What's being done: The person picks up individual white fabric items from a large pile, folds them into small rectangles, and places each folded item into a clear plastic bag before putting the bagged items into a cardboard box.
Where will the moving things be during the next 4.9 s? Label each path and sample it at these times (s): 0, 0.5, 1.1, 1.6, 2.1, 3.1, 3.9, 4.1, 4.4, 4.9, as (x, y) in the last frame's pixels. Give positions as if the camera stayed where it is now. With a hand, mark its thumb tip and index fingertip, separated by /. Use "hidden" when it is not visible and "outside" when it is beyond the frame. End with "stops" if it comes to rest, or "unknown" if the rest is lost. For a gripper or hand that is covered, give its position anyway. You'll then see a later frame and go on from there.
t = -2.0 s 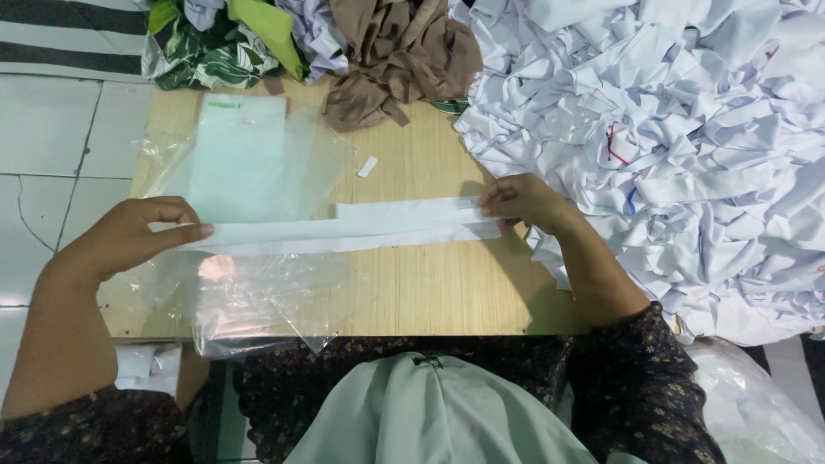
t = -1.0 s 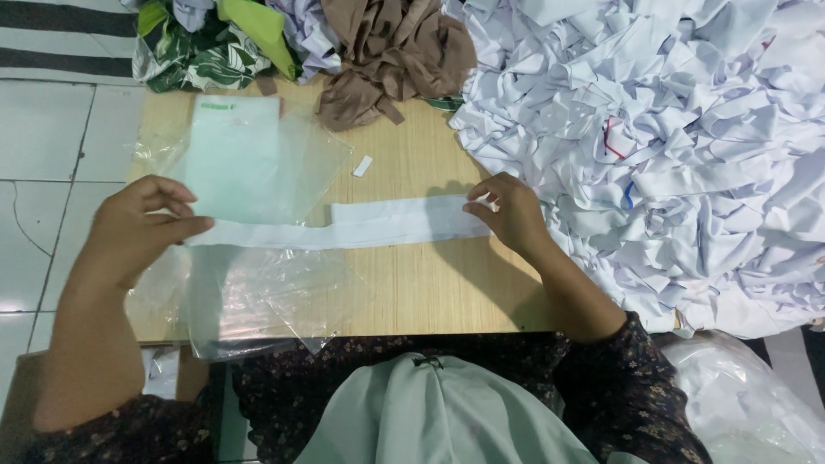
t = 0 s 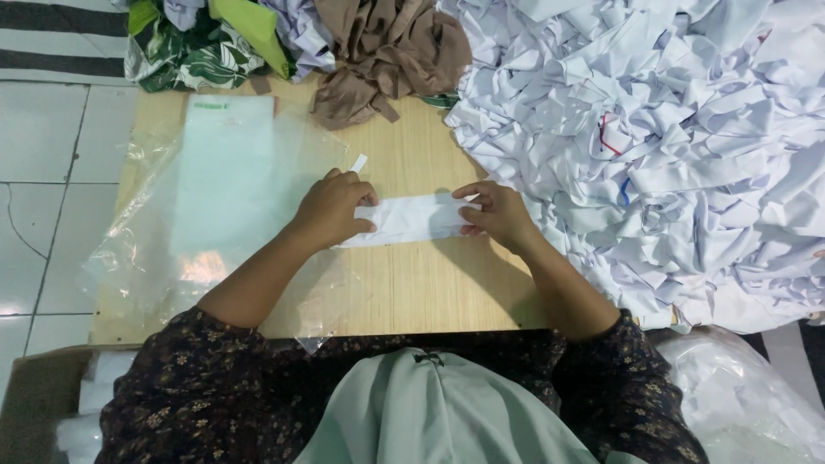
white fabric strip bundle: (412, 218) (398, 219) (408, 209) (392, 209) (402, 207) (402, 207) (421, 210) (426, 208) (431, 211) (417, 211)
left hand: (370, 225)/(372, 207) (344, 223)/(326, 207) (347, 228)/(335, 198) (355, 217)/(350, 180) (396, 226)/(391, 183) (394, 216)/(383, 181) (425, 218)/(404, 187) (429, 222)/(413, 187) (413, 212)/(406, 174) (405, 194)/(413, 153)
right hand: (463, 214)/(456, 198) (445, 206)/(443, 199) (392, 241)/(384, 224) (398, 223)/(389, 212) (398, 209)/(395, 192) (410, 216)/(405, 209) (431, 214)/(431, 177) (434, 212)/(433, 181) (434, 212)/(437, 186) (432, 195)/(429, 169)

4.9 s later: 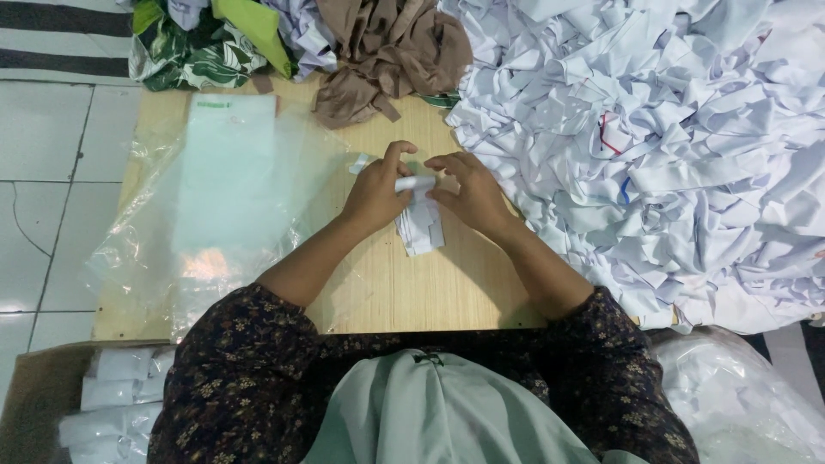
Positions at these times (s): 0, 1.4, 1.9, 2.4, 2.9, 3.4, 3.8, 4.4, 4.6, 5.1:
white fabric strip bundle: (418, 210) (419, 221) (420, 225) (423, 236) (417, 209) (269, 250) (65, 411) (181, 218) (203, 156) (213, 136)
left hand: (406, 193)/(413, 152) (405, 223)/(405, 206) (408, 232)/(408, 214) (421, 243)/(408, 224) (414, 227)/(402, 206) (272, 272)/(246, 248) (74, 426)/(39, 414) (166, 272)/(135, 255) (179, 223)/(160, 205) (184, 198)/(190, 198)
right hand: (433, 194)/(429, 168) (424, 207)/(420, 189) (426, 231)/(426, 213) (438, 243)/(435, 230) (420, 222)/(419, 211) (275, 253)/(271, 233) (63, 414)/(59, 387) (163, 230)/(175, 212) (187, 163)/(204, 151) (199, 139)/(214, 134)

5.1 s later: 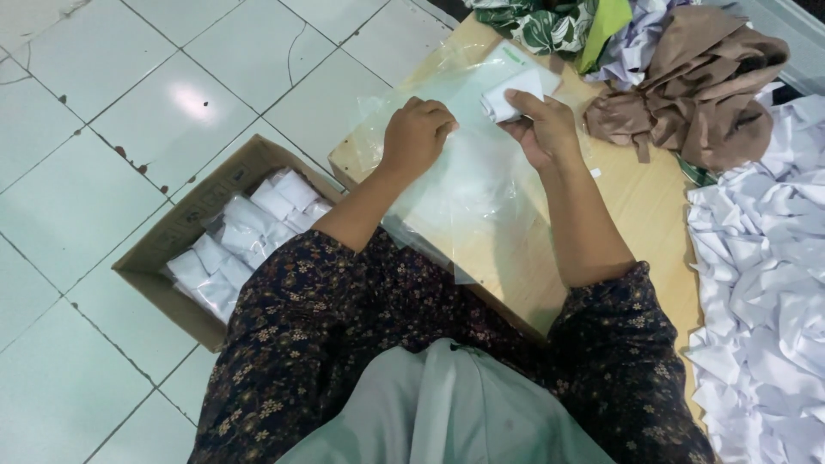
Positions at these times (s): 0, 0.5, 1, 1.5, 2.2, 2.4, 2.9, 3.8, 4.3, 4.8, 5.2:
white fabric strip bundle: (513, 95) (627, 117) (695, 201) (686, 211) (663, 216) (673, 205) (672, 213) (639, 240) (690, 234) (796, 245) (712, 254)
clear plastic bag: (458, 155) (467, 155) (481, 164) (495, 163) (548, 162) (573, 157) (548, 165) (564, 216) (611, 214) (704, 209) (674, 212)
left hand: (449, 124)/(452, 126) (522, 167)/(523, 174) (556, 232)/(554, 200) (575, 201)/(569, 205) (629, 199)/(622, 201) (652, 221)/(644, 221) (648, 209)/(658, 193) (660, 226)/(659, 219) (700, 216)/(691, 211) (795, 195)/(772, 194) (692, 261)/(721, 205)
right hand: (508, 92)/(510, 94) (623, 114)/(622, 113) (680, 197)/(677, 196) (667, 205)/(676, 201) (632, 212)/(648, 226) (647, 211)/(660, 218) (643, 216)/(641, 204) (622, 245)/(634, 244) (674, 249)/(683, 256) (800, 266)/outside (764, 220)/(771, 220)

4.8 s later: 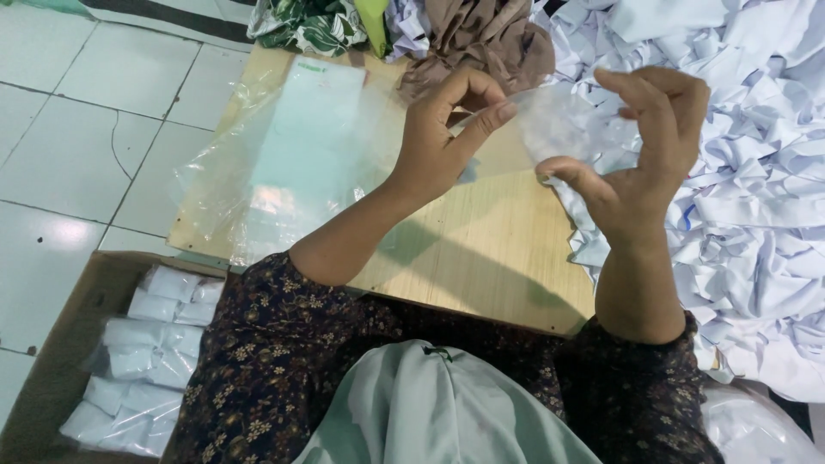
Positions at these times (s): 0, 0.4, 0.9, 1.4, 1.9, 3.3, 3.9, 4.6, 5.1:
white fabric strip bundle: (464, 169) (453, 193) (365, 168) (298, 173) (292, 167) stops
clear plastic bag: (509, 135) (497, 147) (422, 140) (335, 179) (352, 167) stops
left hand: (510, 107)/(502, 112) (490, 193)/(495, 133) (336, 148)/(317, 112) (272, 137)/(257, 112) (510, 129)/(515, 106) outside outside outside outside
right hand: (543, 166)/(599, 78) (518, 135)/(522, 132) (484, 126)/(490, 126) (397, 196)/(414, 145) (530, 162)/(562, 118) outside outside outside outside

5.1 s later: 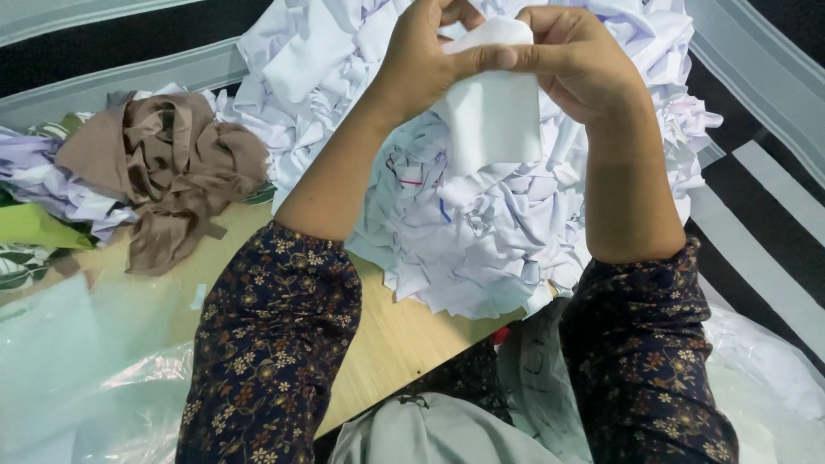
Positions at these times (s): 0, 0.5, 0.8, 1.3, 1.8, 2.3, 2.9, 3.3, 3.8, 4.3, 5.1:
wide tapered white fabric piece: (494, 101) (466, 82) (326, 190) (270, 278) (289, 307) (305, 321) stops
long white fabric strip with dark line: hidden hidden hidden hidden hidden (437, 160) (474, 147) (495, 132) (528, 80) (469, 62) (198, 326)
left hand: (513, 54)/(486, 13) (318, 163)/(297, 151) (177, 281)/(157, 277) (135, 378)/(130, 383) (153, 399)/(158, 403) (305, 287)/(317, 282) (464, 149)/(455, 139) (497, 138)/(484, 105) (482, 110)/(435, 119) (335, 49)/(348, 43) (14, 376)/(9, 379)

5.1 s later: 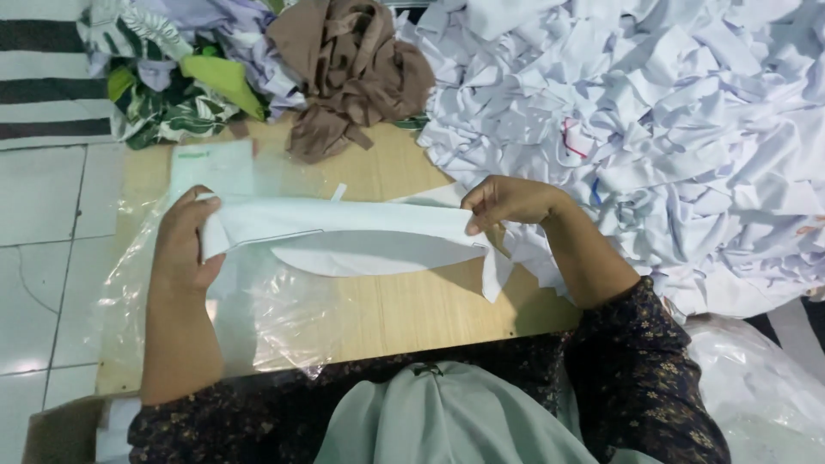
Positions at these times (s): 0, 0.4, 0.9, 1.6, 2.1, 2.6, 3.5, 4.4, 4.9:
wide tapered white fabric piece: (387, 253) (387, 253) (387, 253) (387, 253) (387, 253) (387, 253) (427, 237) (440, 228) (440, 226)
long white fabric strip with dark line: (355, 218) (328, 238) (307, 232) (369, 225) (370, 230) (364, 233) (390, 228) (352, 233) (352, 229)
left hand: (216, 203)/(212, 204) (161, 250)/(161, 256) (154, 220)/(155, 229) (337, 211)/(349, 223) (323, 236)/(311, 222) (296, 245)/(291, 227) (286, 245)/(278, 244) (328, 238)/(309, 215) (340, 249)/(322, 250)
right hand: (472, 234)/(460, 226) (466, 225)/(463, 216) (445, 223)/(443, 205) (363, 237)/(361, 226) (405, 222)/(399, 208) (426, 231)/(420, 210) (346, 256)/(334, 245) (350, 232)/(350, 217) (355, 239)/(350, 209)

